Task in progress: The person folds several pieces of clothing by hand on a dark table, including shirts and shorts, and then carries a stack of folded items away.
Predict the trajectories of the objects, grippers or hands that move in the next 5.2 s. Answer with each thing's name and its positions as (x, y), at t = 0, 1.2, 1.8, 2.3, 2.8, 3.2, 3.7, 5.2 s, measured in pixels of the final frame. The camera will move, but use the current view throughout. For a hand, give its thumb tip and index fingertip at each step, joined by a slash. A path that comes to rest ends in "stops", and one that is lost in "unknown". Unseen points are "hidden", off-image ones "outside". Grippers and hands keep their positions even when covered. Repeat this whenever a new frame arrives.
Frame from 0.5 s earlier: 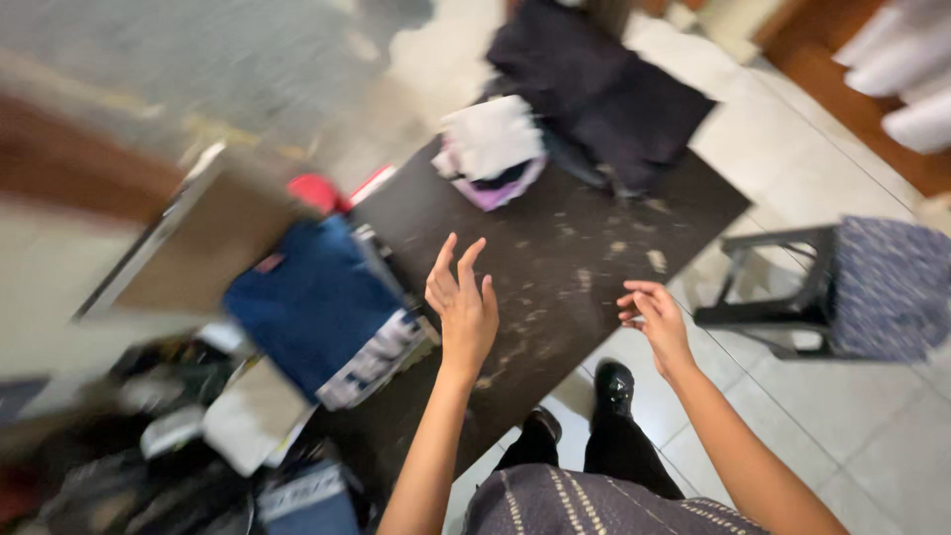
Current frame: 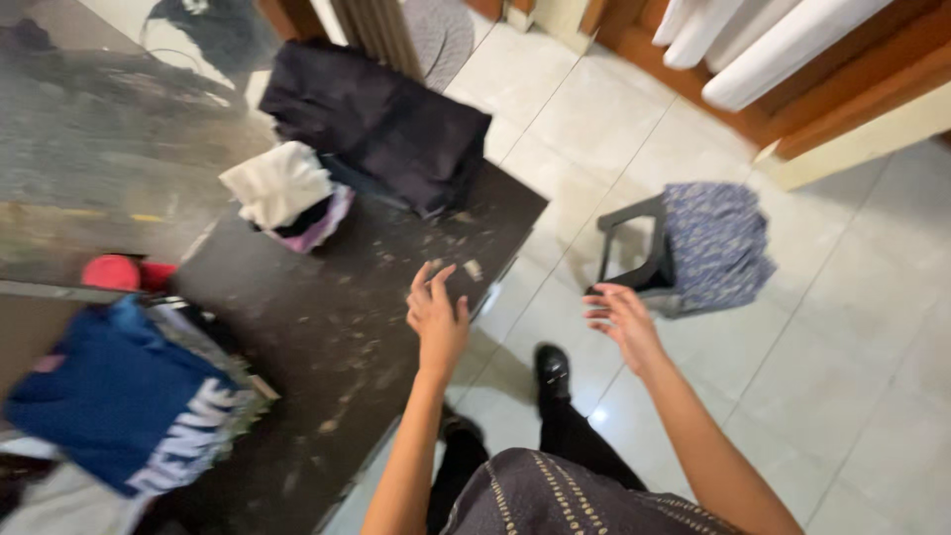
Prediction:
stack of folded black and dark clothes: (379, 126) (392, 113) (477, 155) (473, 169) (464, 174) (464, 174) (464, 174) (443, 194)
small pile of white, black and pink garments: (287, 195) (287, 195) (287, 195) (287, 195) (287, 195) (296, 188) (302, 195) (316, 231)
left hand: (463, 303)/(448, 268) (320, 356)/(301, 338) (414, 328)/(407, 314) (425, 264)/(414, 256) (352, 295)/(355, 285) (280, 250)/(277, 240) (289, 216)/(275, 220) (293, 226)/(294, 223)
right hand: (610, 293)/(597, 288) (428, 141)/(425, 145) (521, 191)/(517, 192) (517, 217)/(510, 214) (482, 264)/(491, 310) (307, 230)/(288, 167) (267, 190)/(254, 143) (459, 180)/(495, 166)

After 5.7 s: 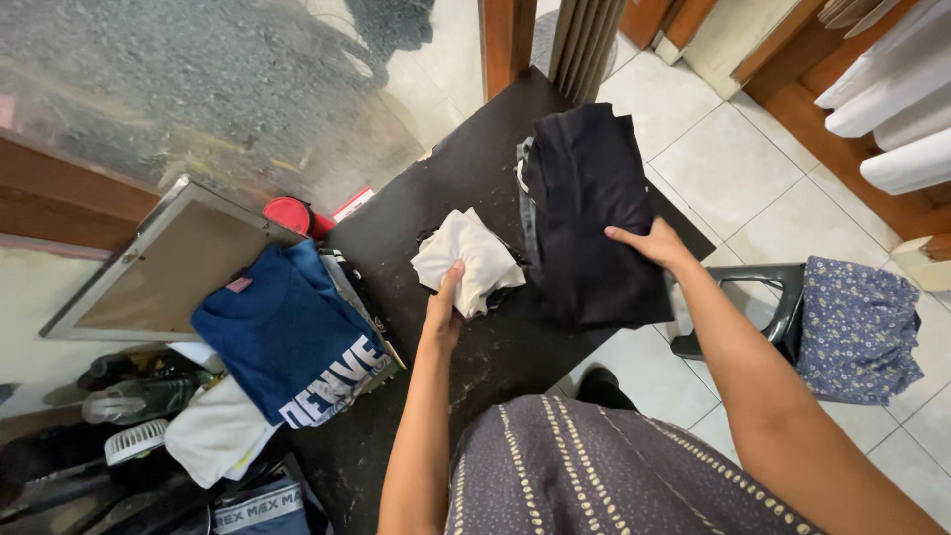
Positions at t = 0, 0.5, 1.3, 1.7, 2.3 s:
stack of folded black and dark clothes: (591, 217) (598, 247) (927, 473) outside outside
small pile of white, black and pink garments: (468, 262) (484, 267) (793, 279) (889, 306) (905, 289)
left hand: (459, 266)/(464, 260) (480, 274)/(492, 266) (836, 269)/(825, 276) outside/(933, 304) outside
right hand: (610, 231)/(638, 218) (620, 268)/(609, 261) outside outside outside

